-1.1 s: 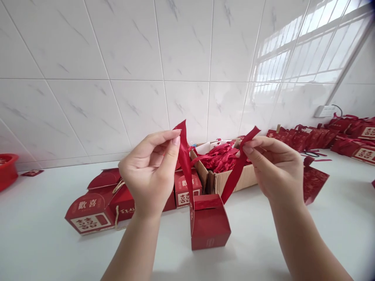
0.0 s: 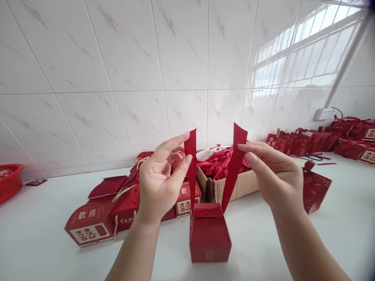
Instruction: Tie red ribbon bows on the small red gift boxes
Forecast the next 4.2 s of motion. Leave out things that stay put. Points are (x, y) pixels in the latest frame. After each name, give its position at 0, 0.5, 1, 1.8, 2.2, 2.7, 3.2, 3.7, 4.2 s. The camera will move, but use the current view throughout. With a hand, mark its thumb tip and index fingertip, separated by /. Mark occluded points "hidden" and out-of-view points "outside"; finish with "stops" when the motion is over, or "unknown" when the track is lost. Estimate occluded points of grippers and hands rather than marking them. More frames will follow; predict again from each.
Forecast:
small red gift box: (210, 233) (211, 234) (215, 237) (215, 240) stops
red satin ribbon: (234, 168) (235, 168) (236, 174) (215, 168) (213, 168) (212, 167) (213, 169) (209, 173) (211, 173)
left hand: (192, 158)/(187, 136) (193, 158)/(187, 137) (198, 160)/(193, 145) (217, 166)/(205, 147) (215, 162)/(211, 162) (215, 162)/(211, 160) (215, 170)/(210, 181) unknown
right hand: (246, 156)/(242, 147) (248, 156)/(244, 149) (243, 158)/(241, 151) (221, 171)/(217, 158) (216, 169)/(213, 167) (216, 166)/(214, 165) (219, 165)/(216, 167) (221, 176)/(211, 181) (219, 174)/(209, 174)

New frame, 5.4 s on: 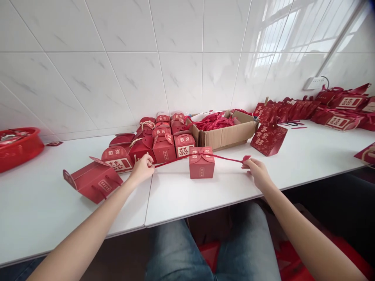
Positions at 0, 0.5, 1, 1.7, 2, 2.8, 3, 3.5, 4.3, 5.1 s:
red satin ribbon: (202, 155) (201, 155) (201, 153) (202, 150) (208, 146) (201, 149) (200, 148) (204, 146) (201, 148) (199, 149)
left hand: (154, 167)/(153, 162) (154, 166)/(155, 161) (187, 151)/(186, 154) (191, 153)/(187, 151) (205, 146)/(205, 145) (193, 154)/(185, 158) (195, 151)/(191, 149) (200, 142)/(200, 145) (204, 139)/(201, 142) (194, 150)/(187, 162)
right hand: (242, 160)/(244, 164) (244, 162)/(245, 165) (215, 150)/(217, 150) (217, 147)/(219, 148) (210, 145)/(209, 139) (201, 149)/(202, 151) (200, 149)/(202, 150) (208, 146)/(208, 149) (200, 149)/(203, 148) (202, 150)/(200, 151)

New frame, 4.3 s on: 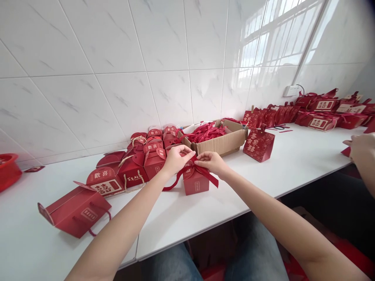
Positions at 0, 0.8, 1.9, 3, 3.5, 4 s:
left hand: (196, 152)/(193, 156) (187, 165)/(181, 178) (191, 165)/(189, 160) (193, 164)/(191, 165) (193, 168)/(193, 167) (192, 167)/(195, 167)
right hand: (194, 163)/(196, 161) (195, 163)/(193, 165) (191, 164)/(198, 160) (193, 163)/(193, 169) (192, 162)/(193, 171) (204, 162)/(204, 165)

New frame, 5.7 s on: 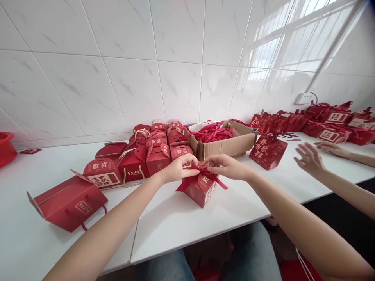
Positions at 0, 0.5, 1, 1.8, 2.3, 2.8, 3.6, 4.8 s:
left hand: (200, 171)/(195, 169) (208, 167)/(194, 170) (206, 172)/(189, 172) (206, 171)/(199, 174) (202, 174)/(195, 174) (206, 170)/(197, 171) (206, 171)/(197, 171) (200, 159)/(192, 168)
right hand: (208, 168)/(202, 169) (209, 171)/(201, 174) (207, 166)/(209, 165) (208, 192)/(221, 202) (191, 186)/(189, 188) (204, 195)/(196, 196) (208, 171)/(210, 172) (205, 165)/(204, 165)

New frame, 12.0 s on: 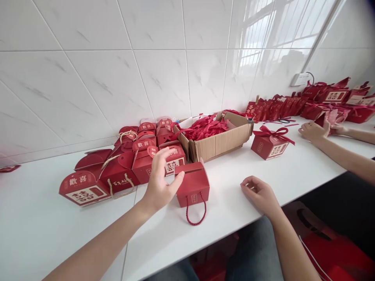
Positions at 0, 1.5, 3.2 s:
red gift box with rope handle: (192, 183) (199, 185) (196, 184)
left hand: (183, 172)/(178, 155) (198, 195)/(199, 179) (192, 190)/(198, 177)
right hand: (242, 187)/(243, 187) (209, 198)/(199, 174) unknown

